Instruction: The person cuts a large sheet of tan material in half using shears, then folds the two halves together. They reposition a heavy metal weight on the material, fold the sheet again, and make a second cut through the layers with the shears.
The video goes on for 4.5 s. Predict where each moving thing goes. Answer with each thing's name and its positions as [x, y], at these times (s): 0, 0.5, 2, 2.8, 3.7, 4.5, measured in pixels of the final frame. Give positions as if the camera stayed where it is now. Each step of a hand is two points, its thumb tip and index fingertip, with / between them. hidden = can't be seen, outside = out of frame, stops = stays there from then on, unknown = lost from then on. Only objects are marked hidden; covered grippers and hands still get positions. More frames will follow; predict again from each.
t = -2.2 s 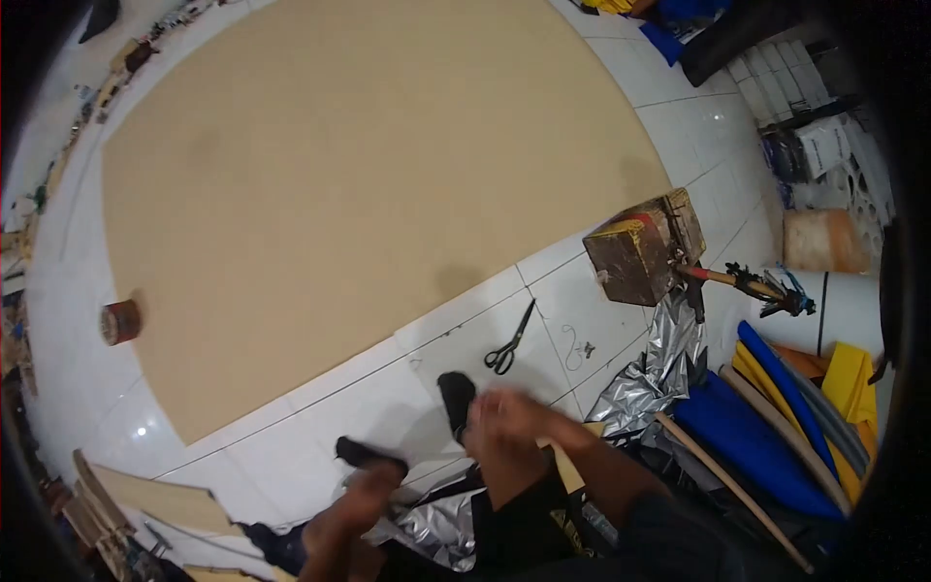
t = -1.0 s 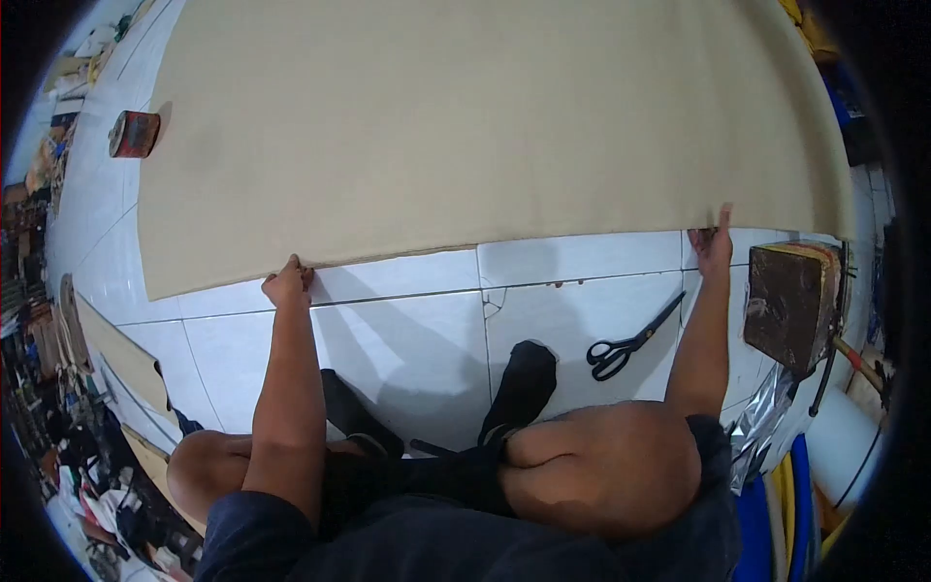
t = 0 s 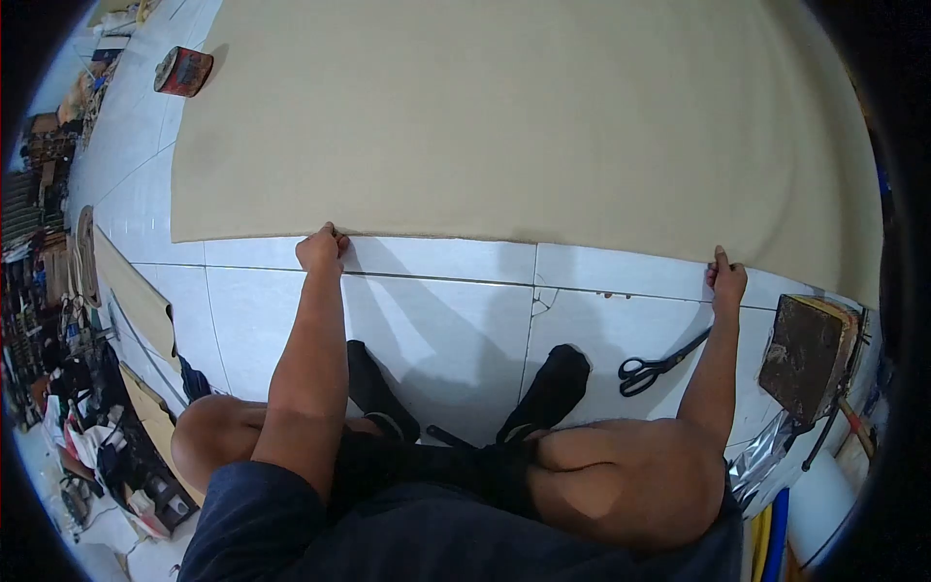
large tan sheet: [509, 116] [523, 73] [535, 90] [566, 107] [557, 96] [565, 75]
black shears: [659, 367] [659, 367] [666, 364] [544, 291] [535, 283] [543, 230]
left hand: [328, 223]/[330, 229] [367, 197]/[324, 185] [503, 240]/[511, 234] [532, 241]/[534, 233] [530, 241]/[532, 239] [525, 245]/[529, 240]
right hand: [719, 244]/[720, 261] [715, 250]/[717, 271] [596, 413]/[599, 417] [534, 325]/[530, 344] [518, 312]/[523, 330] [529, 252]/[532, 285]

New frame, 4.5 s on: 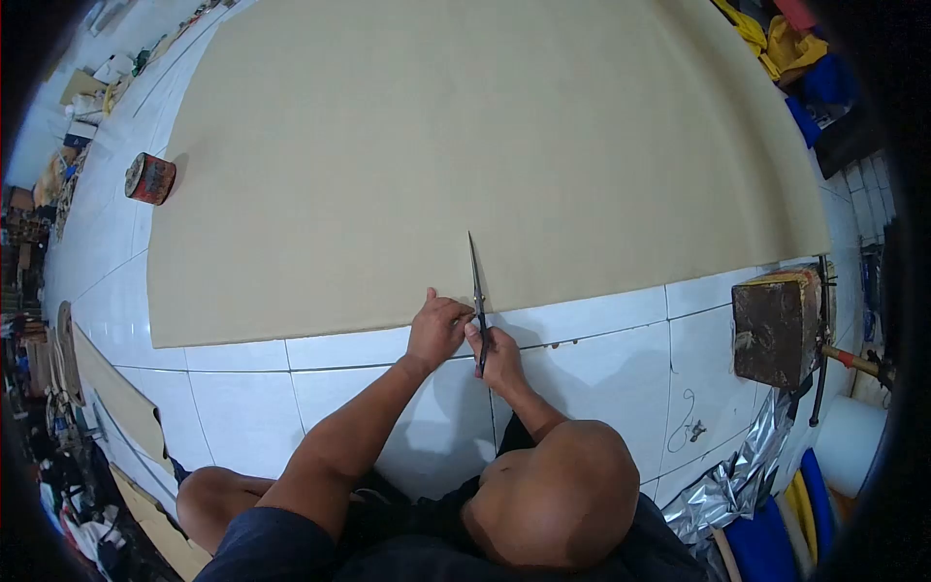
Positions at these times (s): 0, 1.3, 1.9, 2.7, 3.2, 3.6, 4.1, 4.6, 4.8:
large tan sheet: [473, 160] [469, 140] [460, 137] [461, 105] stops
black shears: [479, 303] [471, 237] [465, 203] [457, 168] [452, 129] [447, 100] [441, 81] stops
left hand: [466, 320]/[469, 314] [463, 348]/[462, 309] [480, 348]/[474, 302] [476, 344]/[478, 303] [474, 345]/[479, 302] [476, 346]/[480, 303] [478, 344]/[479, 303] [451, 152]/[420, 124] unknown
right hand: [470, 325]/[480, 353] [460, 253]/[473, 281] [453, 220]/[467, 246] [447, 178]/[458, 204] [442, 134]/[454, 162] [436, 103]/[446, 127] [431, 81]/[443, 107] stops

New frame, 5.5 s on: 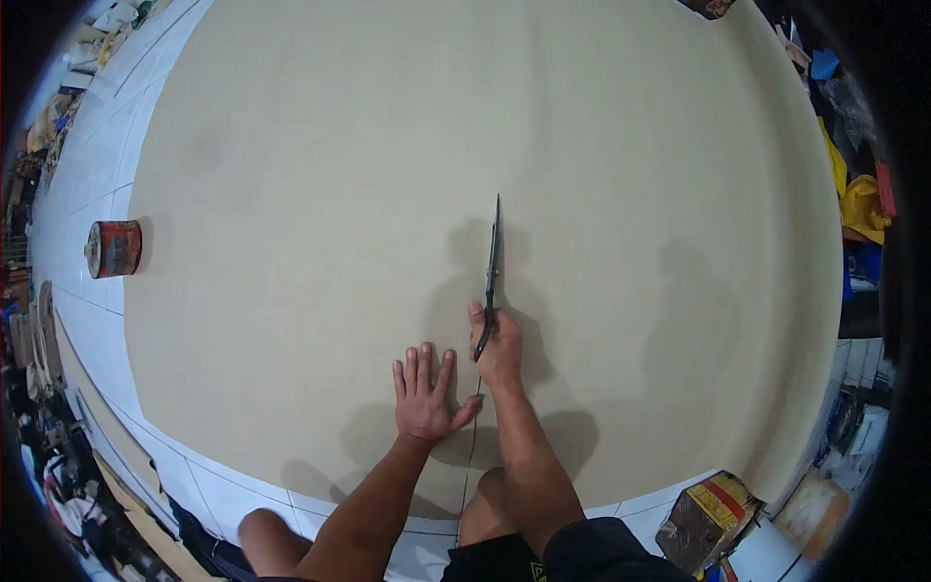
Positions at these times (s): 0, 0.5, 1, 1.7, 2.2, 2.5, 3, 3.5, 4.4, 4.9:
black shears: [492, 276] [498, 220] [501, 178] [501, 148] [506, 106] [506, 92] [504, 73] [502, 69] outside outside
left hand: [476, 399]/[447, 352] [478, 398]/[449, 353] [477, 400]/[446, 354] [475, 402]/[447, 356] [475, 404]/[444, 360] [475, 403]/[445, 360] [452, 318]/[429, 284] [456, 72]/[435, 53] stops
right hand: [473, 305]/[481, 331] [481, 240]/[487, 272] [483, 194]/[491, 230] [484, 161]/[485, 201] [493, 113]/[497, 149] [489, 99]/[499, 134] [488, 81]/[496, 111] [486, 80]/[495, 112] outside/[495, 17] outside

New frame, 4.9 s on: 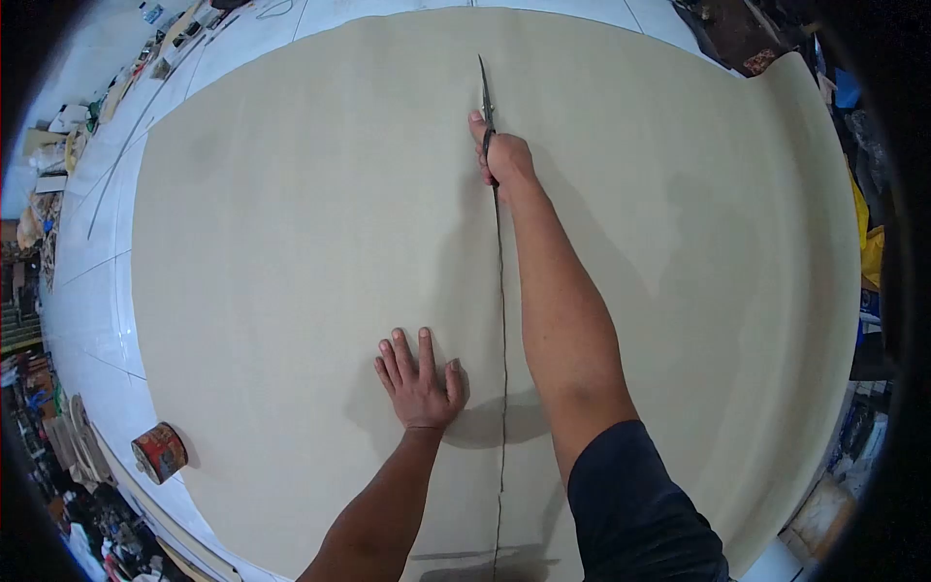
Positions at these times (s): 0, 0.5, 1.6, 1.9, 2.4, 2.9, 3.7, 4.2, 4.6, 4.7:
black shears: [487, 113] [477, 59] [617, 457] [591, 503] [590, 504] outside hidden hidden outside hidden
rectangular tan sheet piece: hidden hidden [320, 315] [320, 315] [320, 315] [320, 315] [320, 315] [320, 315] [320, 315] outside
left hand: [451, 365]/[421, 332] [450, 367]/[420, 334] [452, 365]/[423, 332] [454, 366]/[425, 335] [459, 529]/[447, 516] outside outside outside outside outside
right hand: [472, 118]/[483, 161] [460, 61]/[474, 93] [580, 466]/[603, 454] [568, 513]/[597, 506] [569, 523]/[601, 517] outside outside outside outside outside

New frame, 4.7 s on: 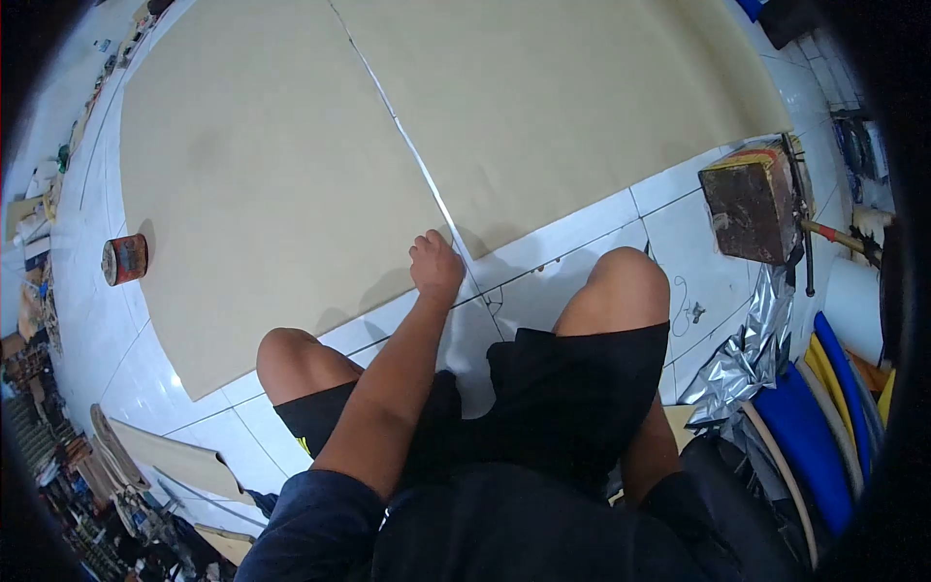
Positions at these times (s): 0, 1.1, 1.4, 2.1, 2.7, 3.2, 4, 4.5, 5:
rectangular tan sheet piece: [265, 175] [264, 197] [265, 196] [263, 179] [263, 184] stops
left hand: [452, 254]/[434, 243] [423, 256]/[427, 254] [426, 259]/[429, 257] [420, 239]/[419, 250] stops
right hand: [629, 322]/[634, 326] [473, 259]/[493, 213] [469, 258]/[484, 222] [421, 252]/[431, 257] [425, 256]/[435, 255] [428, 256]/[440, 254] [424, 263]/[437, 262] [426, 260]/[439, 242] [428, 262]/[442, 261]

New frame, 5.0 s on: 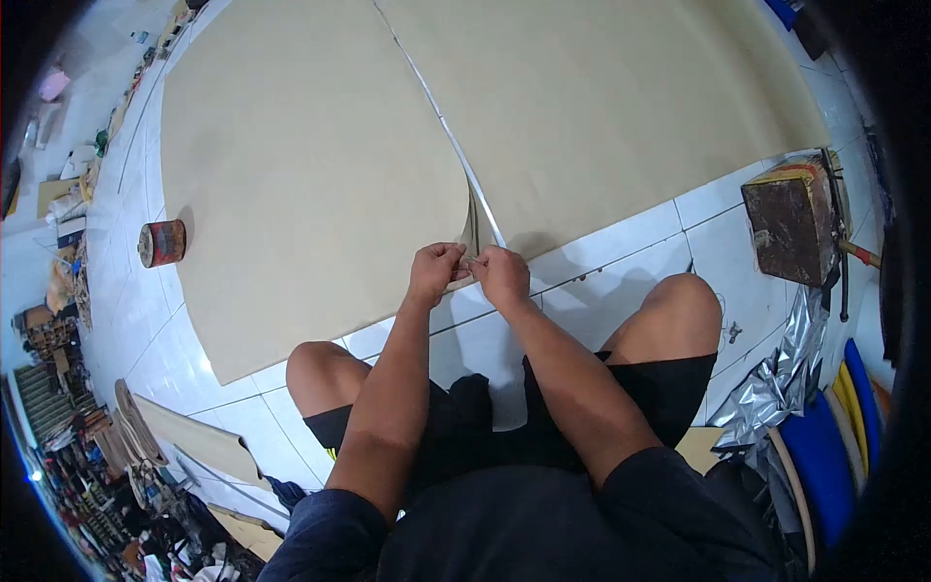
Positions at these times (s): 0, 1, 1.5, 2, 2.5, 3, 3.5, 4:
large tan sheet: [599, 105] [580, 20] outside hidden hidden hidden hidden hidden
rectangular tan sheet piece: [303, 182] [277, 147] [307, 142] stops
left hand: [462, 245]/[464, 252] [481, 253]/[479, 252] [283, 428]/[291, 410] outside [170, 578]/[180, 578] [112, 489]/[122, 493] [44, 366]/[50, 367] [31, 267]/[37, 264]
right hand: [470, 265]/[484, 264] [529, 216]/[539, 197] unknown

